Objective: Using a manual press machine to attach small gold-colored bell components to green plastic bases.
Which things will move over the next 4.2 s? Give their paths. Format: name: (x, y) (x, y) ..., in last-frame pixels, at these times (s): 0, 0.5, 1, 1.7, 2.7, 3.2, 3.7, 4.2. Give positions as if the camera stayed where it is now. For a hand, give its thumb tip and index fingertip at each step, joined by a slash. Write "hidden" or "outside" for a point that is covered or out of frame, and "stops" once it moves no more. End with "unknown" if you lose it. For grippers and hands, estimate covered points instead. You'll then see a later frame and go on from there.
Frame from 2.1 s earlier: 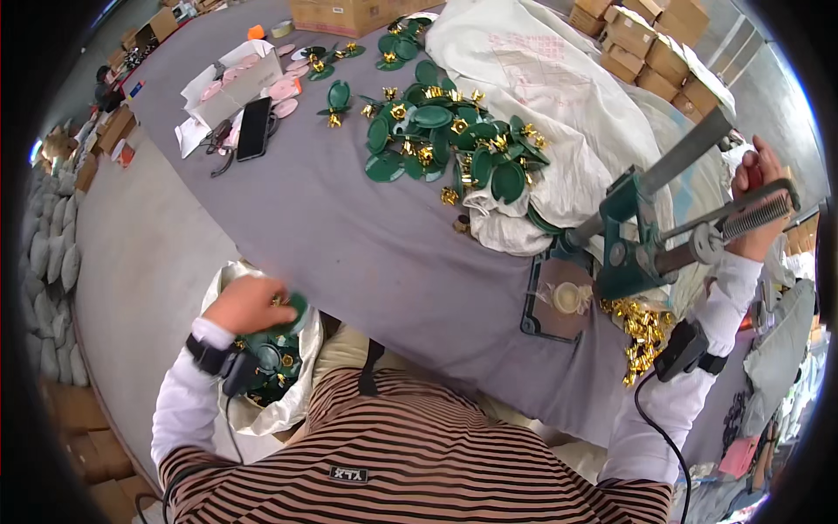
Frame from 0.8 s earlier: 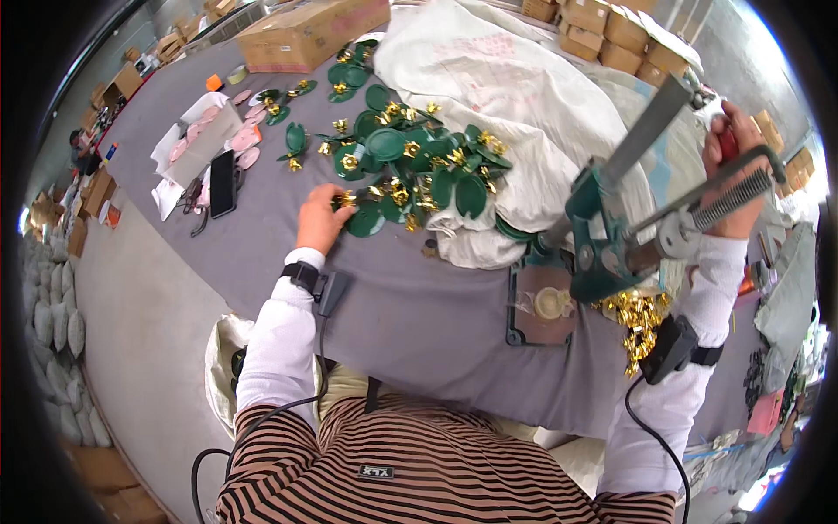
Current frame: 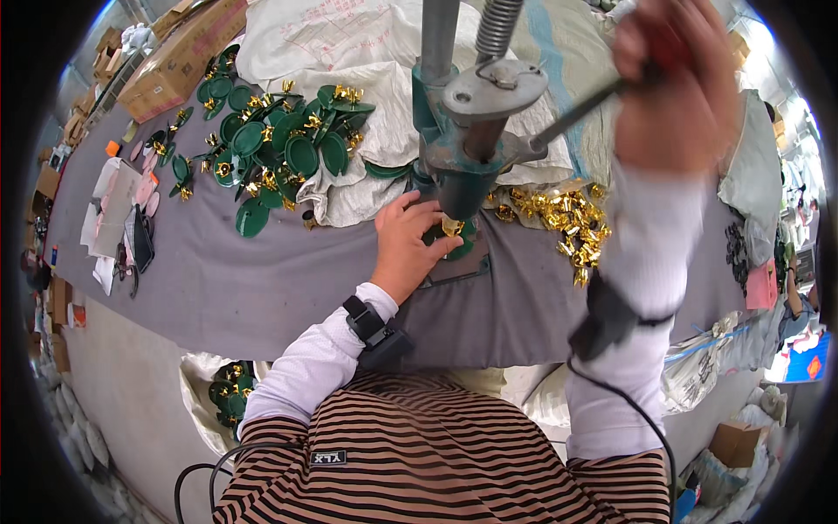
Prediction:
metal press lever with red knob: (596, 101) (592, 214) (582, 49) (554, 32) (571, 219) (566, 38) (576, 40) (572, 44)
green base with gold bell: (453, 236) (462, 236) (354, 277) hidden (345, 278) (353, 289) (259, 363) hidden
green base with gold bell: hidden hidden hidden (390, 238) (455, 233) (359, 268) (252, 351) hidden
left hand: (455, 246)/(443, 220) (466, 244)/(452, 216) (357, 279)/(351, 256) (399, 255)/(385, 230) (464, 241)/(446, 198) (366, 260)/(356, 240) (255, 363)/(249, 349) (287, 214)/(277, 204)
right hand: (653, 28)/outside (684, 325)/(654, 313) outside outside (608, 336)/(599, 329) outside outside outside

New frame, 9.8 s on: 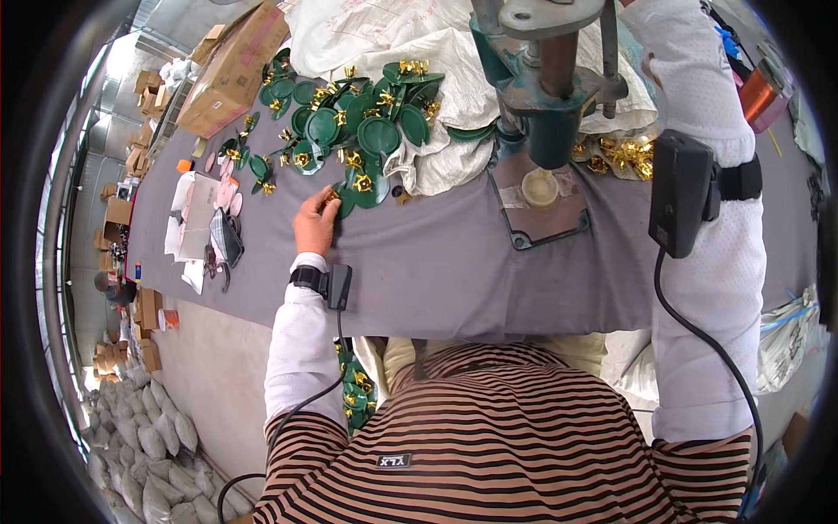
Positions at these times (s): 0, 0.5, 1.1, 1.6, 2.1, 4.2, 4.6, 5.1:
metal press lever with red knob: (609, 46) (603, 40) (633, 44) (651, 137) outside hidden hidden outside
green base with gold bell: (339, 199) (495, 196) (545, 184) (545, 192) (431, 242) (441, 257) hidden hidden
green base with gold bell: (367, 187) (367, 187) (367, 187) (367, 187) (367, 187) (433, 241) hidden hidden
left hand: (333, 201)/(327, 188) (500, 202)/(481, 164) (549, 208)/(511, 132) (552, 195)/(528, 148) (438, 250)/(424, 207) (438, 247)/(428, 235) (307, 356)/(299, 346) (379, 137)/(365, 134)

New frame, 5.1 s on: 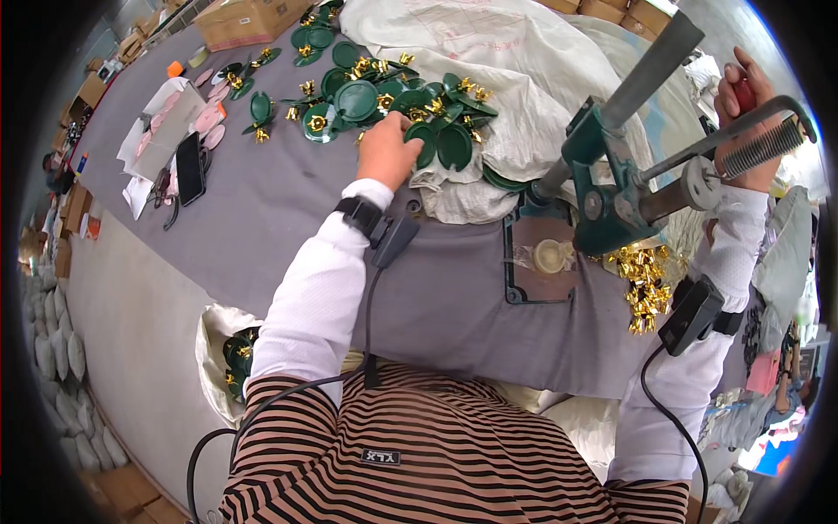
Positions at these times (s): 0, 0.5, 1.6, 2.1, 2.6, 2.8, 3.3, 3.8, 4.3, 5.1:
metal press lever with red knob: (707, 144) (694, 130) (662, 276) (694, 140) (695, 129) (684, 131) (684, 182) (725, 220) (704, 254) (698, 124)
green base with gold bell: (419, 141) (430, 269) (553, 261) (491, 265) (457, 273) (457, 273) (457, 273) (457, 273) (457, 273) (366, 321)
green base with gold bell: (454, 145) (454, 145) (454, 145) (454, 145) (446, 146) (496, 206) (549, 257) (552, 255) (556, 257) (375, 305)
left hand: (417, 141)/(405, 130) (406, 295)/(413, 280) (552, 264)/(551, 223) (494, 269)/(500, 225) (450, 166)/(442, 150) (488, 222)/(495, 194) (540, 266)/(539, 241) (545, 263)/(541, 234) (558, 266)/(554, 234) (376, 313)/(373, 294)
right hand: (747, 68)/(731, 44) (754, 60)/(732, 40) (665, 381)/(655, 376) (747, 63)/(737, 50) (748, 62)/(734, 48) (756, 69)/(740, 53) (745, 57)/(730, 46) (806, 209)/(796, 173) (775, 294)/(765, 271) (734, 57)/(724, 36)

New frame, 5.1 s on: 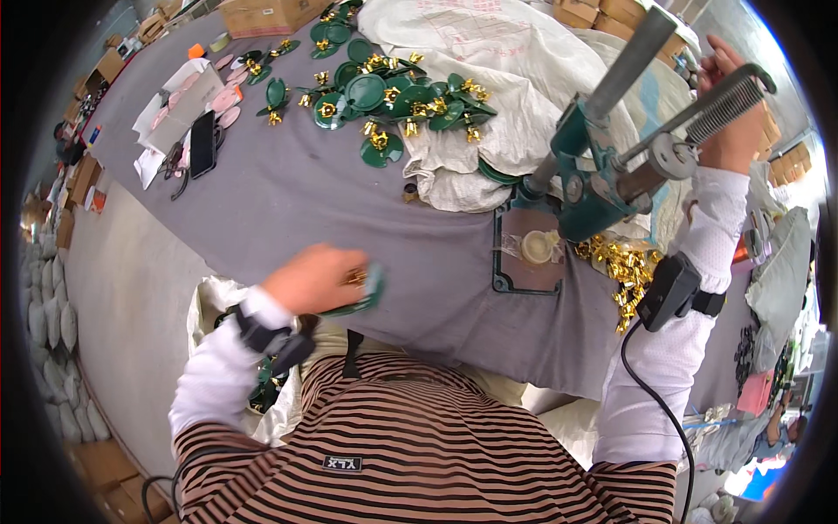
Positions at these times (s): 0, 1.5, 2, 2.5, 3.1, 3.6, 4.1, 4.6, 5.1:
metal press lever with red knob: (681, 118) (672, 163) (647, 260) (684, 135) (693, 144) (657, 174) (670, 266) (695, 176) (682, 125)
green base with gold bell: (381, 147) (533, 244) (540, 247) (463, 255) (445, 256) (445, 256) (445, 256) (445, 256) (440, 278)
green base with gold bell: (365, 93) (365, 93) (365, 93) (365, 93) (380, 118) (530, 254) (544, 249) (538, 248) (449, 261)
left hand: (362, 290)/(361, 273) (532, 251)/(532, 208) (535, 253)/(539, 208) (467, 269)/(474, 232) (389, 153)/(391, 131) (524, 267)/(522, 242) (534, 257)/(533, 226) (542, 255)/(536, 216) (446, 263)/(446, 248)
right hand: (714, 51)/(705, 33) (746, 96)/(735, 69) (659, 360)/(643, 353) (725, 57)/(712, 40) (735, 66)/(719, 51) (721, 45)/(707, 42) (696, 359)/(680, 352) (775, 135)/(762, 108) (722, 50)/(712, 34)

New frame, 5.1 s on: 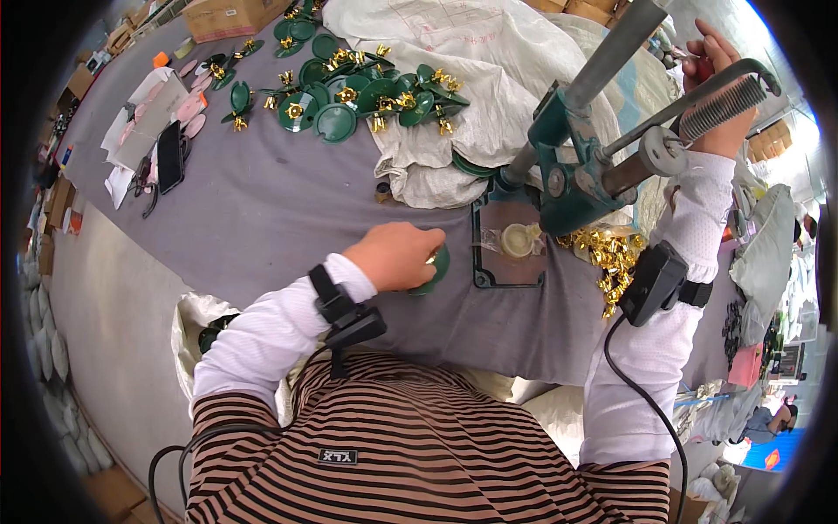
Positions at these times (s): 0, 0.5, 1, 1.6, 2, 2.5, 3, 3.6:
metal press lever with red knob: (668, 114) (673, 130) (677, 142) (640, 172) (675, 250) (682, 209) (673, 129) (678, 136)
green base with gold bell: (297, 111) (297, 111) (304, 130) (516, 241) (520, 243) (520, 242) (359, 257) (359, 257)
plain green plastic base: (335, 122) (335, 122) (335, 122) (335, 122) (335, 122) (335, 122) (335, 122) (310, 169)
left hand: (427, 262)/(426, 245) (242, 300)/(232, 283) (305, 137)/(303, 123) (511, 249)/(517, 213) (519, 247)/(513, 202) (519, 246)/(520, 201) (360, 230)/(354, 203) (296, 167)/(294, 165)
right hand: (713, 41)/(702, 25) (714, 50)/(704, 33) (715, 53)/(706, 35) (709, 36)/(693, 22) (733, 319)/(717, 310) (775, 223)/(763, 183) (722, 51)/(701, 34) (719, 49)/(703, 36)

